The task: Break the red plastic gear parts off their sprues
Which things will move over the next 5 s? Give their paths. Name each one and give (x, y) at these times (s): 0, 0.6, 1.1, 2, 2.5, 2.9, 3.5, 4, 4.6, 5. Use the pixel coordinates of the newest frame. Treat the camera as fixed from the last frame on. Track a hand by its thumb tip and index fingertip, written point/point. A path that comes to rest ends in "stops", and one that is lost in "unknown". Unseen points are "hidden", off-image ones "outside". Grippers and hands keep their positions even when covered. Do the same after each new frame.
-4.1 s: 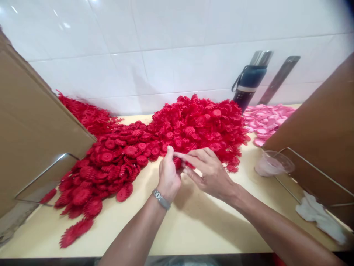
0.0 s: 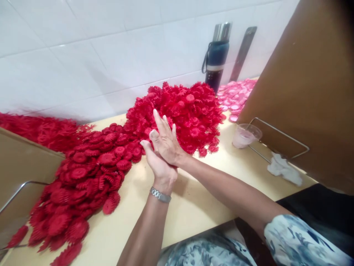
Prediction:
stack of red gear-shaped pieces: hidden (157, 152) hidden hidden hidden (151, 161) (146, 163) (157, 161) (164, 158) (163, 159)
left hand: (140, 138)/(156, 122) (147, 138)/(156, 131) (136, 138)/(154, 120) (148, 135)/(164, 121) unknown
right hand: (147, 135)/(150, 113) (149, 126)/(140, 116) (148, 131)/(150, 117) (159, 126)/(157, 112) unknown

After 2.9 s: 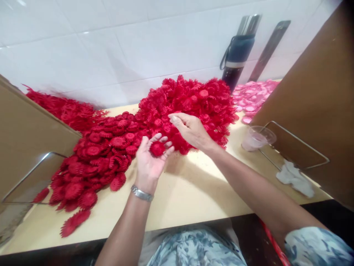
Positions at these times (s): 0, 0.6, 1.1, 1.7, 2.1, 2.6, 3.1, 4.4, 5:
stack of red gear-shaped pieces: (157, 149) (153, 150) (163, 150) (170, 149) (169, 150) (171, 151) (177, 152) (174, 148) (170, 148)
left hand: (149, 136)/(160, 136) (161, 149)/(159, 142) (171, 146)/(170, 144) (174, 144)/(176, 142) (173, 145)/(174, 143) (178, 147)/(177, 146) (179, 149)/(182, 144) (175, 145)/(175, 144) (168, 144)/(170, 139)
right hand: (173, 118)/(166, 119) (180, 147)/(178, 149) (181, 144)/(178, 149) (206, 131)/(204, 130) (210, 139)/(204, 137) (214, 138)/(213, 144) (209, 137)/(207, 142) (174, 149)/(170, 141) (180, 144)/(179, 149)

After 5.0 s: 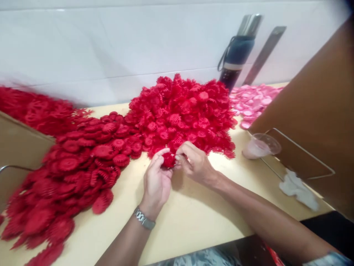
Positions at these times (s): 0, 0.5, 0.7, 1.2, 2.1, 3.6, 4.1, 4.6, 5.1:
stack of red gear-shaped pieces: (168, 160) (169, 161) (165, 162) (156, 164) (164, 170) (172, 167) (164, 164) (156, 160) (147, 158)
small red gear-shaped piece: hidden hidden hidden (175, 162) (173, 161) (178, 191) (203, 219) (197, 192) (188, 167)
left hand: (166, 155)/(169, 149) (170, 159)/(167, 153) (165, 159)/(161, 152) (158, 156)/(160, 154) (169, 161)/(168, 165) (174, 161)/(175, 155) (167, 159)/(166, 153) (162, 157)/(159, 151) (151, 153)/(147, 148)
right hand: (180, 155)/(179, 160) (175, 163)/(174, 166) (177, 165)/(173, 170) (180, 158)/(179, 162) (178, 159)/(171, 157) (211, 125)/(206, 123) (203, 217)/(195, 207) (200, 190)/(202, 195) (191, 167)/(190, 172)

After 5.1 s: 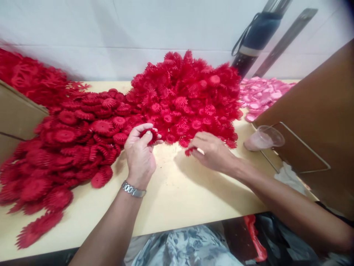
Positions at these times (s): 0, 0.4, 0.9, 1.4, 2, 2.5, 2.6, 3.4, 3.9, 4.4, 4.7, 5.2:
stack of red gear-shaped pieces: (150, 137) (144, 136) (133, 133) (112, 130) (107, 129) (122, 132) (124, 132) (144, 134) (149, 136) (152, 135) (157, 138) (165, 151)
small red gear-shaped piece: (190, 151) (181, 146) (170, 152) (156, 161) (142, 167) (161, 166) (167, 155) (219, 178) (195, 152) (173, 158) hidden hidden
left hand: (154, 132)/(151, 127) (147, 131)/(143, 125) (136, 127)/(130, 121) (115, 124)/(106, 118) (108, 121)/(99, 117) (125, 125)/(118, 118) (128, 126)/(122, 119) (147, 130)/(144, 121) (153, 132)/(149, 124) (157, 131)/(151, 126) (163, 131)/(159, 131) (171, 133)/(166, 145)
right hand: (193, 152)/(191, 156) (183, 147)/(183, 151) (171, 152)/(172, 157) (158, 160)/(158, 165) (143, 161)/(147, 165) (167, 154)/(168, 158) (172, 153)/(174, 157) (222, 170)/(220, 176) (201, 147)/(202, 153) (176, 149)/(179, 154) (192, 110)/(188, 112) (190, 109)/(189, 102)

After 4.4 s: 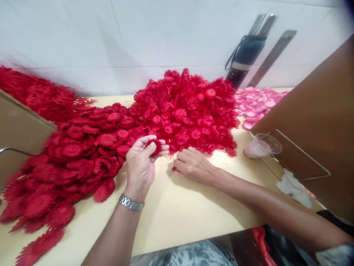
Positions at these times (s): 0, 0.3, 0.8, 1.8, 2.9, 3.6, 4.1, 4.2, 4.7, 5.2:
stack of red gear-shaped pieces: (154, 148) (160, 151) (167, 163) (166, 157) (97, 207) (162, 215) (170, 176) (169, 175) (176, 157) (172, 163)
left hand: (159, 145)/(153, 139) (165, 144)/(161, 144) (172, 146)/(168, 157) (167, 145)/(169, 150) (97, 190)/(92, 209) (161, 194)/(170, 198) (177, 169)/(173, 175) (178, 161)/(173, 170) (181, 150)/(179, 149) (174, 144)/(172, 156)
right hand: (177, 161)/(181, 165) (191, 123)/(188, 124) (190, 122)/(189, 115) (192, 174)/(186, 172) (205, 253)/(194, 254) (175, 190)/(174, 191) (188, 132)/(184, 126) (178, 150)/(176, 150) (201, 111)/(197, 107) (172, 153)/(173, 154)

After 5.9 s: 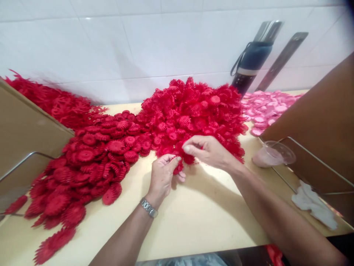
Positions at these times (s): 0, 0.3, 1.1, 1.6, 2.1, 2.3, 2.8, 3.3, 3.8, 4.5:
stack of red gear-shaped pieces: (178, 166) (175, 167) (177, 165) (178, 161) (176, 163) (176, 162) (175, 161) (175, 166) (178, 158) (175, 159)
left hand: (184, 156)/(180, 162) (177, 150)/(180, 158) (181, 154)/(178, 159) (184, 161)/(180, 153) (183, 159)/(178, 155) (184, 160)/(181, 156) (181, 156)/(178, 160) (177, 152)/(177, 164) (181, 156)/(178, 159) (179, 155)/(175, 158)
right hand: (185, 148)/(184, 151) (183, 148)/(183, 151) (176, 159)/(178, 159) (206, 131)/(201, 129) (201, 131)/(197, 132) (194, 138)/(190, 141) (182, 150)/(182, 154) (177, 162)/(180, 161) (184, 149)/(180, 150) (183, 149)/(184, 143)

